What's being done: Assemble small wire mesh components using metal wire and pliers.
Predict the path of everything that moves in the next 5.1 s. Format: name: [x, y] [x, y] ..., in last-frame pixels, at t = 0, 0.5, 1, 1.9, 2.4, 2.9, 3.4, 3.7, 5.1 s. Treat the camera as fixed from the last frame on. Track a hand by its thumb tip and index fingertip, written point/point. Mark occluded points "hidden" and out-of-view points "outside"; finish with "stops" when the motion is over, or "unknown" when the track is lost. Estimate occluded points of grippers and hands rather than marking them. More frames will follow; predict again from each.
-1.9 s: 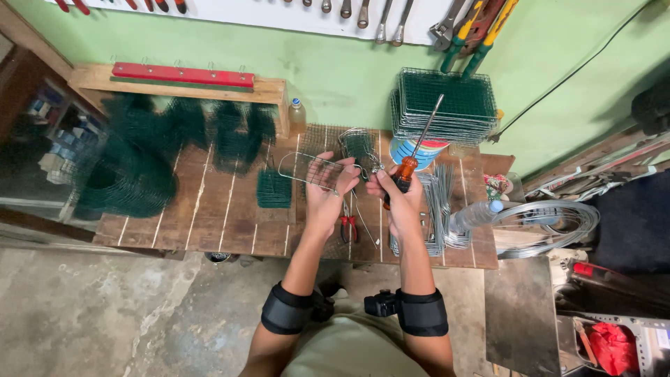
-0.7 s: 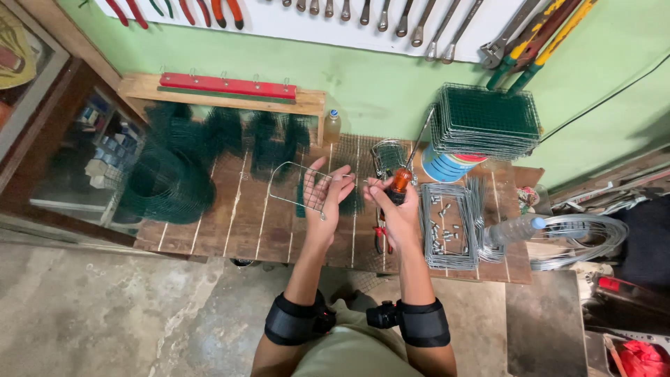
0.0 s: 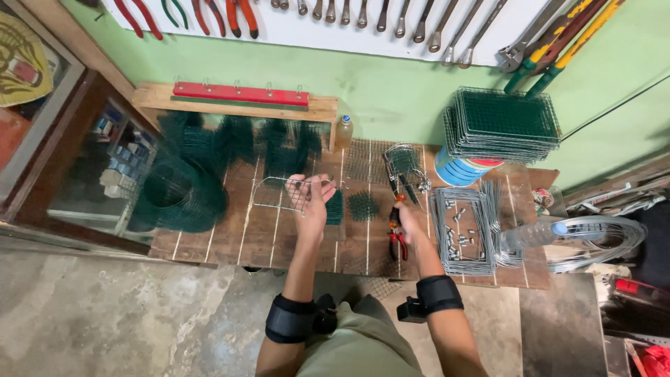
bent wire frame with mesh panel: [288, 195] [288, 192] [300, 183] [367, 186] [367, 187] [396, 195] [413, 197] [415, 199] [412, 214]
screwdriver with orange and black handle: [399, 204] [413, 224] [406, 230] stops
small metal coil spring: hidden hidden hidden hidden [438, 215] [513, 167] [512, 176] [508, 182] [468, 185]
left hand: [314, 178]/[306, 175] [318, 180]/[308, 177] [346, 179]/[321, 167] [408, 178]/[396, 163] [413, 179]/[401, 165] [449, 190]/[437, 173] [468, 194]/[458, 176] [467, 195]/[458, 177] [457, 195]/[453, 188]
right hand: [395, 204]/[392, 210] [408, 233]/[411, 226] [421, 235]/[421, 230] [427, 253]/[426, 245] [441, 215]/[438, 217] [515, 174]/[522, 168] [514, 185]/[524, 176] [509, 190]/[517, 179] [480, 185]/[479, 174]

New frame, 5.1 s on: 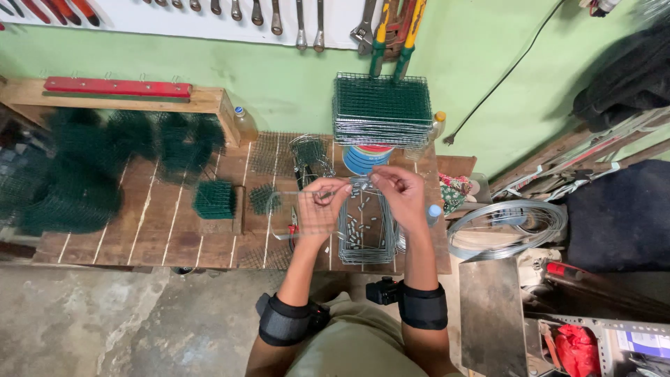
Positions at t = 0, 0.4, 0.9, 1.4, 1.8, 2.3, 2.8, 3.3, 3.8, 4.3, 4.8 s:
bent wire frame with mesh panel: [304, 213] [303, 213] [295, 215] [291, 223] [272, 218] [264, 226] [265, 224] [270, 225] [271, 228] [272, 228] [258, 233]
screwdriver with orange and black handle: [315, 227] [315, 227] [315, 227] [315, 227] [315, 227] [346, 218] [360, 207] [318, 189] [308, 182] [305, 182] [301, 185]
small metal coil spring: [364, 180] [354, 179] [319, 174] [273, 168] [249, 160] [236, 171] [243, 175] hidden hidden hidden hidden
left hand: [349, 191]/[345, 184] [343, 195]/[345, 174] [315, 180]/[319, 178] [272, 169]/[281, 171] [243, 156]/[253, 155] [232, 162]/[238, 158] [239, 165]/[242, 156] [246, 159]/[252, 154] [250, 162]/[258, 155] stops
right hand: [375, 180]/[374, 169] [365, 176]/[365, 169] [324, 175]/[324, 168] [278, 165]/[281, 158] [313, 164]/[312, 162] [335, 232]/[341, 218] [359, 215]/[362, 213] [333, 199]/[327, 179] [324, 193]/[316, 174] [322, 194]/[315, 173] [319, 192]/[304, 177]

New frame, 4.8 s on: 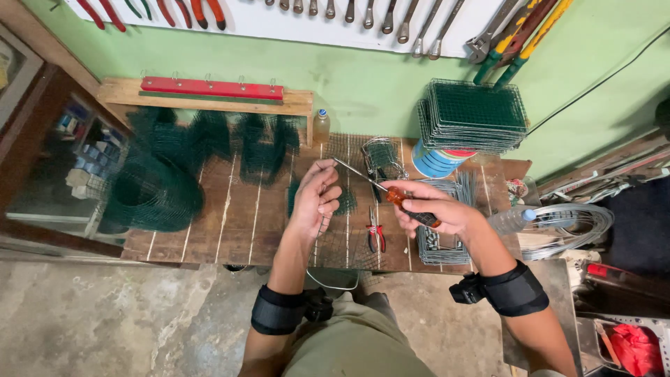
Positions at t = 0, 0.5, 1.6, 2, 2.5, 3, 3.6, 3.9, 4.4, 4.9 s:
bent wire frame with mesh panel: [335, 241] [329, 242] [349, 232] [348, 232] [357, 231] [356, 235] [354, 247] stops
screwdriver with orange and black handle: [396, 196] [391, 200] [382, 205] [379, 199] [371, 195] [379, 212] [389, 211] [390, 214] [390, 204] [386, 218]
right hand: [405, 202]/[382, 186] [399, 199]/[374, 184] [380, 215]/[365, 184] [380, 210]/[364, 186] [375, 208]/[363, 188] [380, 218]/[363, 192] [393, 219]/[375, 194] [391, 229]/[374, 196] [389, 213]/[375, 189] [385, 232]/[371, 197]

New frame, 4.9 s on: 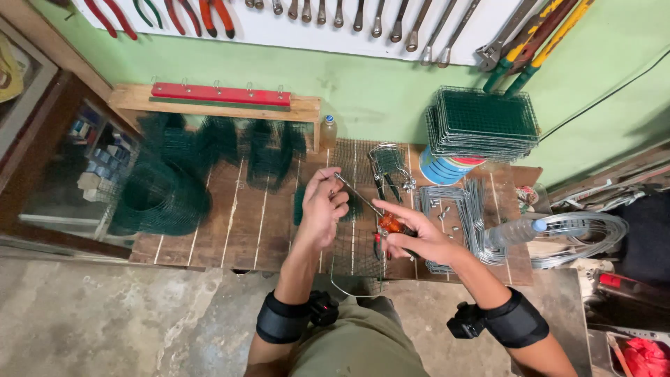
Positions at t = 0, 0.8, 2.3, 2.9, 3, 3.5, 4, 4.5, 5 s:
bent wire frame with mesh panel: [357, 247] [369, 242] [378, 258] [405, 262] [409, 264] [404, 262] [370, 256] [381, 258] [352, 244]
screwdriver with orange and black handle: [388, 222] [392, 207] [391, 211] [390, 229] [392, 231] [399, 224] [395, 220] [392, 214] [416, 212]
small metal coil spring: [336, 175] [339, 176] [354, 191] [361, 200] [365, 203] [364, 195] [346, 181] [345, 182] [340, 180]
left hand: [335, 183]/[337, 171] [339, 182]/[343, 168] [357, 194]/[366, 184] [368, 207]/[369, 193] [372, 210]/[372, 194] [370, 208]/[372, 186] [346, 190]/[355, 172] [347, 187]/[359, 176] [342, 189]/[345, 165]
right hand: [388, 236]/[374, 201] [392, 218]/[384, 196] [387, 222]/[383, 199] [398, 234]/[378, 234] [402, 234]/[378, 235] [409, 230]/[386, 223] [391, 227]/[385, 210] [387, 222]/[387, 203] [400, 228]/[407, 221]

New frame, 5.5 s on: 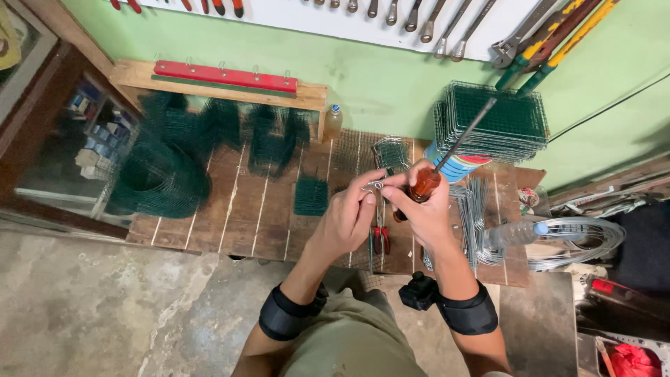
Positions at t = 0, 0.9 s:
bent wire frame with mesh panel: [372, 232] [375, 213]
screwdriver with orange and black handle: [428, 178] [399, 209]
small metal coil spring: [373, 186] [362, 165]
left hand: [372, 195]/[378, 170] [364, 175]/[359, 160]
right hand: [387, 191]/[413, 185] [396, 206]/[394, 206]

